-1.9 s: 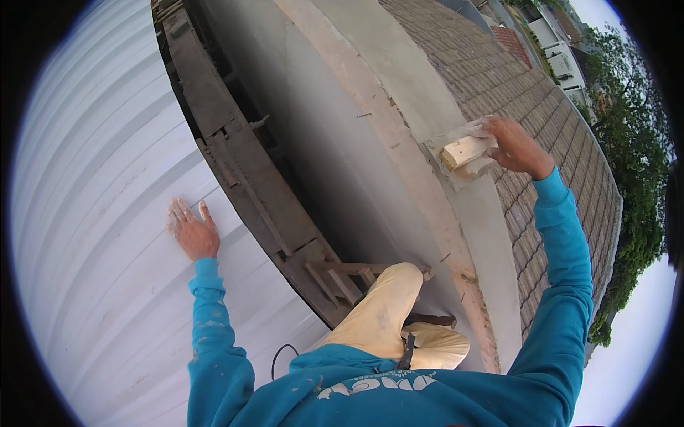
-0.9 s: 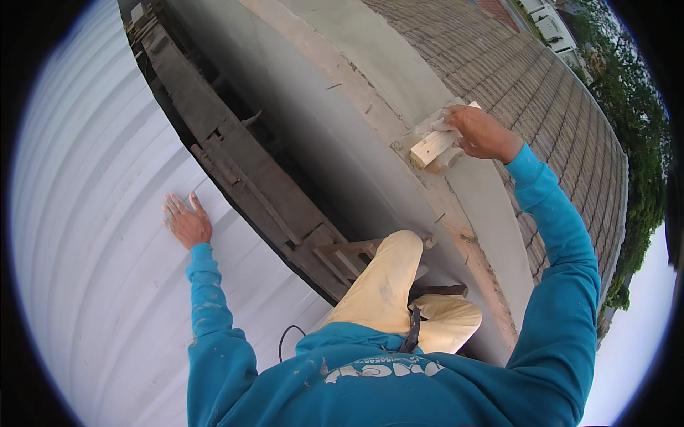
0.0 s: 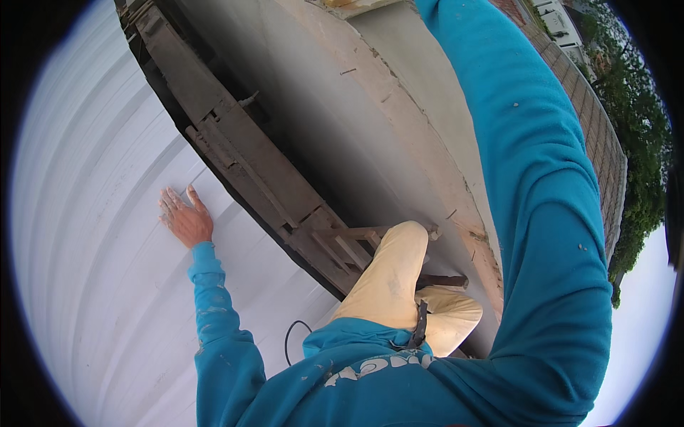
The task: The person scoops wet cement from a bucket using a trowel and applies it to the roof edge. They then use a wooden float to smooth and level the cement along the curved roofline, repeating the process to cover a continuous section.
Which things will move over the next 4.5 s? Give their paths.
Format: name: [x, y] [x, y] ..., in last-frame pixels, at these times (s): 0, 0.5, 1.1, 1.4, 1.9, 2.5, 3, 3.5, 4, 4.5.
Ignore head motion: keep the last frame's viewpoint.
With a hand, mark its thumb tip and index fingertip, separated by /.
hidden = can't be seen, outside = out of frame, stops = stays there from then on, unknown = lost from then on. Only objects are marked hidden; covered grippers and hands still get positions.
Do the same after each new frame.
wooden plastering float: [358, 5] [480, 147] [513, 302] [533, 256] [526, 232] [500, 269] [479, 383] [447, 411] [511, 359] [523, 321]
left hand: [193, 185]/[169, 184] [189, 183]/[165, 181] [185, 175]/[163, 175] [187, 170]/[163, 171] [194, 185]/[168, 179] [314, 251]/[288, 223] [323, 234]/[303, 203] [342, 232]/[329, 200] [306, 230]/[290, 204] [255, 258]/[237, 238]
right hand: outside [504, 142]/[485, 124] [527, 302]/[523, 287] [537, 271]/[547, 245] [539, 237]/[530, 222] [511, 281]/[508, 268] [483, 389]/[482, 380] [455, 415]/[453, 408] [516, 362]/[515, 356] [526, 325]/[528, 325]

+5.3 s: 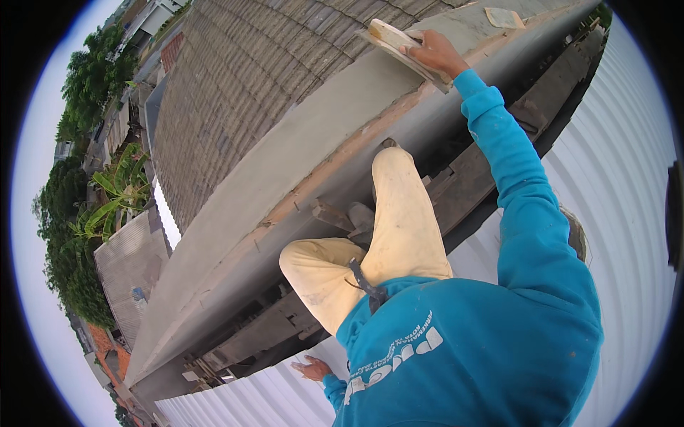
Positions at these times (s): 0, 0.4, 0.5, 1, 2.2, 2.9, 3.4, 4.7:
wooden plastering float: [406, 53] [451, 50] [426, 61] [413, 49] [315, 122] [431, 40] [290, 147] [367, 203]
left hand: [303, 355]/[291, 363] [313, 357]/[300, 365] [310, 353]/[296, 360] [310, 353]/[297, 361] [310, 354]/[302, 360] [315, 358]/[309, 365] [314, 352]/[307, 360] [332, 250]/[328, 237]
right hand: [402, 50]/[408, 42] [447, 44]/[452, 34] [424, 59]/[431, 47] [409, 46]/[412, 37] [315, 119]/[319, 100] [422, 37]/[437, 32] [281, 149]/[296, 130] [390, 208]/[377, 204]

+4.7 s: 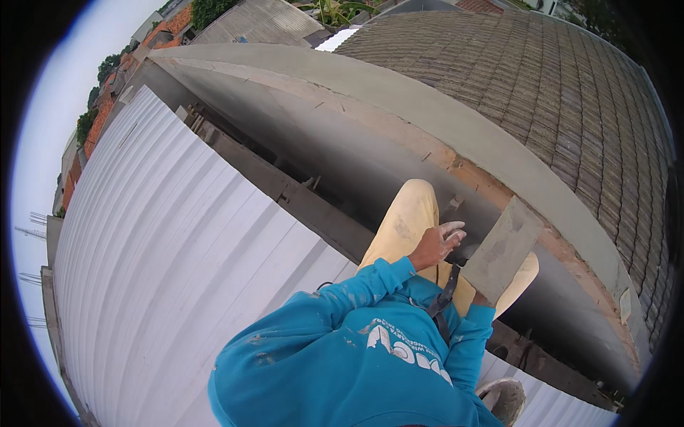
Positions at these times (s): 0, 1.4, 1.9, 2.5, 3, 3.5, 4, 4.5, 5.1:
wooden plastering float: [502, 250] [482, 250] [482, 247] [482, 248] [497, 253] [530, 270] [536, 284] [528, 299] [528, 298]
left hand: [461, 233]/[460, 224] [449, 239]/[452, 233] [448, 237]/[452, 231] [448, 237]/[452, 231] [449, 236]/[453, 231] [451, 237]/[454, 231] [447, 236]/[449, 233] stops
right hand: [507, 270]/[502, 258] [492, 266]/[487, 255] [491, 267]/[486, 256] [492, 266]/[487, 256] [503, 269]/[498, 259] [526, 282]/[521, 271] [532, 290]/[527, 280] [529, 299]/[524, 291] [528, 300]/[524, 292]

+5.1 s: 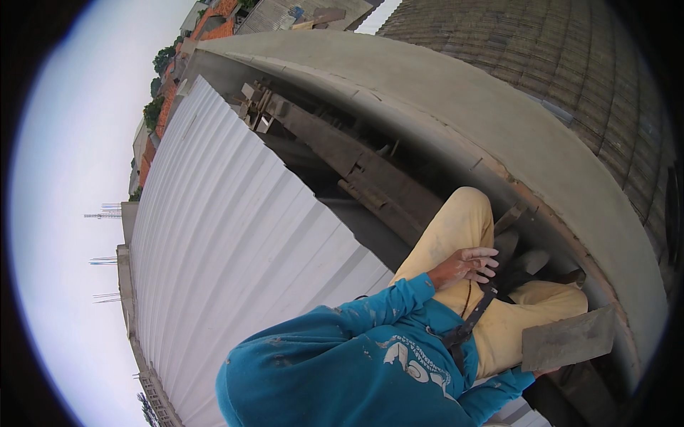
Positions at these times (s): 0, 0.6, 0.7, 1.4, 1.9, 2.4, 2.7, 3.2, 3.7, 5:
wooden plastering float: [569, 339] [577, 321] [577, 320] [577, 319] [578, 317] [575, 319] [566, 315] [561, 308] [563, 306] outside
left hand: [484, 262]/[495, 253] [490, 256]/[500, 248] [491, 256]/[501, 248] [491, 254]/[502, 246] [490, 253]/[502, 247] [487, 255]/[498, 248] [480, 252]/[491, 245] [478, 253]/[488, 241] [477, 251]/[487, 239] [481, 245]/[492, 239]
right hand: [567, 343]/[567, 329] [575, 331]/[576, 315] [575, 330]/[576, 315] [576, 331]/[576, 314] [577, 331]/[578, 314] [573, 329]/[573, 313] [564, 328]/[565, 313] [560, 322]/[559, 306] [563, 320]/[562, 303] outside

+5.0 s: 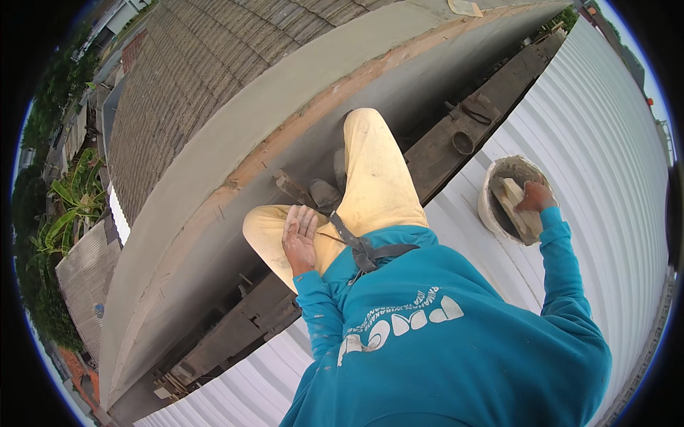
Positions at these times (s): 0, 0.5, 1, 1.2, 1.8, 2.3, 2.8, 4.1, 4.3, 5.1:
wooden plastering float: [517, 208] [516, 206] [547, 185] [539, 148] [397, 70] [345, 96] [354, 104] [475, 145] [488, 156] [526, 192]
metal trowel with wooden handle: [522, 209] [522, 209] [522, 209] [522, 209] [522, 209] hidden hidden [547, 202] [559, 202] [527, 223]
left hand: [292, 220]/[294, 208] [233, 193]/[226, 181] [202, 181]/[194, 169] [235, 167]/[229, 154] [385, 137]/[359, 106] [342, 140]/[323, 129] [357, 138]/[338, 127] [463, 173]/[452, 146] [479, 178]/[470, 159] [510, 214]/[509, 196]
right hand: [517, 212]/[526, 195] [515, 209]/[521, 194] [553, 181]/[548, 173] [555, 146]/[543, 143] [421, 80]/[397, 65] [366, 103]/[342, 92] [509, 147]/[515, 145] [571, 232]/[579, 226] [564, 251]/[569, 243] [514, 251]/[526, 243]

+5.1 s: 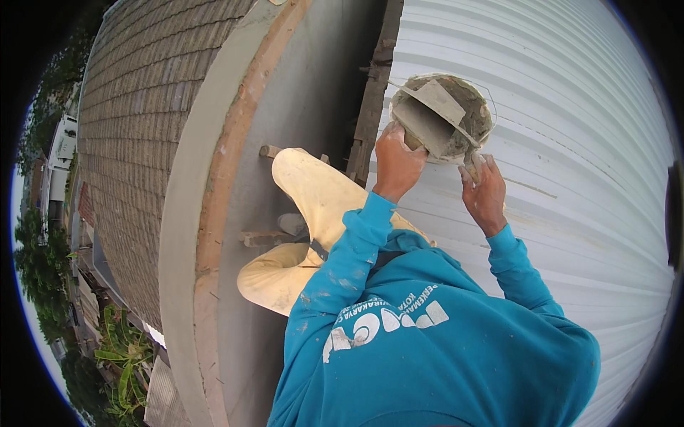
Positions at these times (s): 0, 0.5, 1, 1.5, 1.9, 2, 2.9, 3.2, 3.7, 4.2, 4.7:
wooden plastering float: [430, 110] [416, 108] [407, 131] [380, 125] [374, 108] [375, 94] [352, 155] [368, 149] [393, 159] [387, 149] [357, 136]
metal trowel with wooden handle: [462, 133] [470, 111] [485, 131] [454, 122] [460, 121] stops
left hand: [427, 142]/[416, 126] [423, 130]/[408, 118] [407, 162]/[391, 143] [380, 160]/[367, 149] [368, 163]/[348, 146] [353, 172]/[335, 156] [163, 247]/[152, 251] [164, 247]/[155, 250] [168, 241]/[155, 251] [192, 263]/[168, 266] [172, 266]/[153, 266]
right hand: [465, 170]/[472, 155] [490, 163]/[495, 148] [498, 137]/[502, 130] [467, 118]/[469, 106] [392, 115]/[373, 105] [385, 103]/[370, 94] [367, 158]/[360, 141] [367, 159]/[366, 139] [388, 167]/[393, 158] [387, 162]/[394, 146] [365, 149]/[368, 131]

